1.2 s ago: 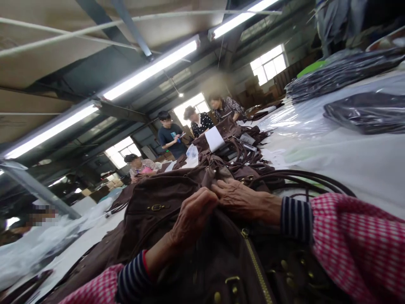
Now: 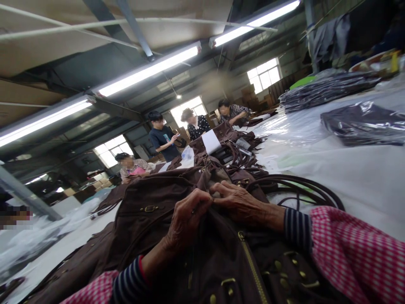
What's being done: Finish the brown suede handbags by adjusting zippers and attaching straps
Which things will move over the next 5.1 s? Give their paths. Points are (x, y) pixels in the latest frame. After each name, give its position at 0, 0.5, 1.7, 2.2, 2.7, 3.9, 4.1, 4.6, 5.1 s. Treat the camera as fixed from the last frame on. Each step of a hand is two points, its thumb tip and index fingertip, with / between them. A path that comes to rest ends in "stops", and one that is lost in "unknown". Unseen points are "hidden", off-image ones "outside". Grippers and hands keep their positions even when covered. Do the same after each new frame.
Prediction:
brown suede handbag: (209, 238) (208, 238) (195, 208) (194, 212) (191, 210) (200, 224) (199, 225) (200, 230) (198, 232)
brown strap with metal clasps: hidden hidden hidden hidden hidden (311, 189) (305, 172) (274, 203) (282, 199)
right hand: (221, 205)/(210, 205) (220, 210)/(215, 210) (268, 162)/(272, 160) (269, 159)/(274, 158) (253, 164)/(246, 162) (275, 169)/(279, 165) (284, 160)/(282, 154) (281, 195)/(266, 194) (264, 184)/(254, 175)

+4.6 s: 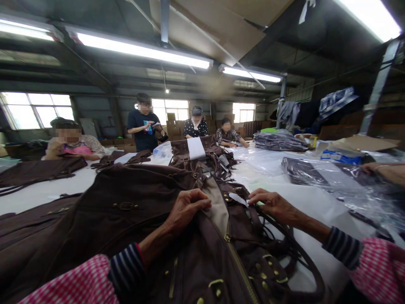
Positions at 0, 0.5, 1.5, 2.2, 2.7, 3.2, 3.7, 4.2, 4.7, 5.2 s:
brown suede handbag: (190, 232) (189, 233) (180, 239) (180, 244) (180, 245) (181, 242) (180, 242) (183, 241) stops
brown strap with metal clasps: (254, 215) (257, 214) (243, 203) (227, 206) (227, 208) (228, 204) (225, 207) (226, 209) (228, 209) (229, 206)
left hand: (211, 201)/(209, 205) (212, 201)/(209, 206) (214, 207)/(210, 208) (212, 212)/(207, 213) (211, 208)/(206, 209) (212, 209)/(206, 212) (208, 208)/(205, 210) (209, 209)/(206, 210) (203, 212)/(206, 214) (209, 203)/(205, 207)
right hand: (261, 209)/(249, 207) (246, 198)/(238, 189) (226, 182)/(231, 183) (212, 188)/(204, 183) (213, 200)/(204, 185) (211, 188)/(209, 176) (209, 190)/(205, 178) (212, 193)/(200, 188) (210, 197)/(203, 202) (214, 190)/(218, 192)

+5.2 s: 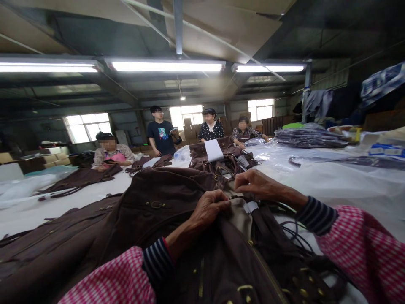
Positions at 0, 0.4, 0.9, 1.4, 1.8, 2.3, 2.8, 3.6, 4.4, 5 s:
brown suede handbag: (209, 238) (209, 235) (209, 238) (211, 242) (211, 243) (210, 234) (210, 238) (214, 248) (210, 237) (216, 241)
brown strap with metal clasps: (254, 208) (248, 211) (249, 214) (252, 215) (252, 215) (251, 214) (251, 218) (257, 211) hidden hidden
left hand: (233, 203)/(229, 207) (226, 192)/(221, 198) (231, 201)/(227, 204) (231, 200)/(229, 203) (230, 201)/(229, 204) (228, 200)/(227, 204) (225, 202)/(226, 206) (211, 223)/(237, 230) (220, 195)/(227, 197) (236, 210)/(234, 190)
right hand: (237, 191)/(241, 193) (220, 189)/(227, 192) (225, 193)/(228, 197) (228, 195)/(230, 201) (227, 196)/(230, 202) (226, 196)/(229, 200) (224, 198)/(229, 202) (257, 222)/(256, 207) (221, 200)/(218, 202) (240, 189)/(239, 191)

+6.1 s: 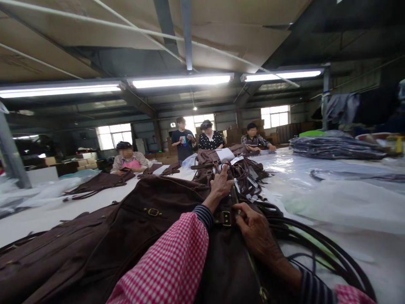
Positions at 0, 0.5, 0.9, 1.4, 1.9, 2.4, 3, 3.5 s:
brown suede handbag: (212, 245) (214, 247) (214, 249) (210, 254) (205, 259) (204, 279) (208, 278) (213, 280)
left hand: (233, 183)/(229, 169) (228, 174)/(226, 168) (223, 171)/(219, 168) (215, 177)/(215, 175) (221, 172)/(217, 169) (248, 234)/(253, 223) stops
right hand: (239, 214)/(234, 208) (226, 168)/(229, 170) (231, 166)/(230, 170) (240, 192)/(245, 204) (253, 216)/(253, 228) (258, 221)/(257, 227) (254, 219)/(257, 227) outside

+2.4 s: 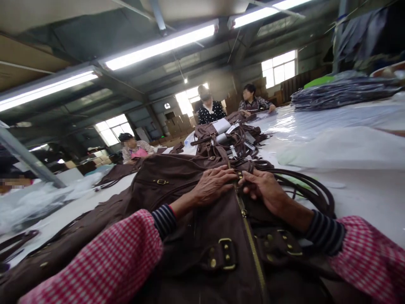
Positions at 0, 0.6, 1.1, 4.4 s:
brown suede handbag: (209, 220) (212, 219) (217, 220) (190, 207)
brown suede handbag: (82, 232) (82, 232) (82, 232) (39, 285)
left hand: (235, 185)/(240, 177) (234, 186)/(240, 180) (236, 185)/(239, 178) (82, 254)/(71, 254)
right hand: (241, 174)/(243, 179) (239, 173)/(243, 179) (258, 222)/(262, 226) (197, 211)/(185, 203)

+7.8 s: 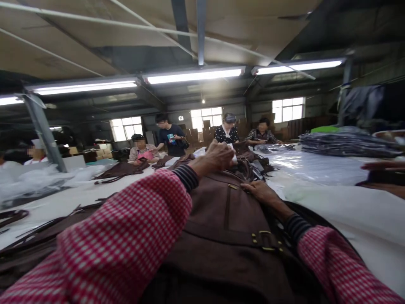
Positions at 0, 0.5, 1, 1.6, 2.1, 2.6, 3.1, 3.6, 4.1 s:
brown suede handbag: (218, 224) (216, 219) (215, 221) (218, 216) (221, 205) (216, 206) (217, 209) (220, 206) (218, 226)
left hand: (235, 165)/(228, 162) (238, 191)/(239, 182) (229, 171)/(234, 175) (252, 167)/(242, 167) (248, 173)/(245, 172) (244, 155)/(244, 158) (241, 153)/(243, 158) (250, 161)/(248, 160) (249, 177)/(251, 176)
right hand: (243, 186)/(247, 191) (277, 204)/(270, 200) (244, 131)/(235, 142) (220, 225)/(220, 208) (224, 217)/(223, 209) (224, 217)/(224, 211) (253, 164)/(252, 163) (248, 169)/(248, 167) (284, 223)/(281, 225)

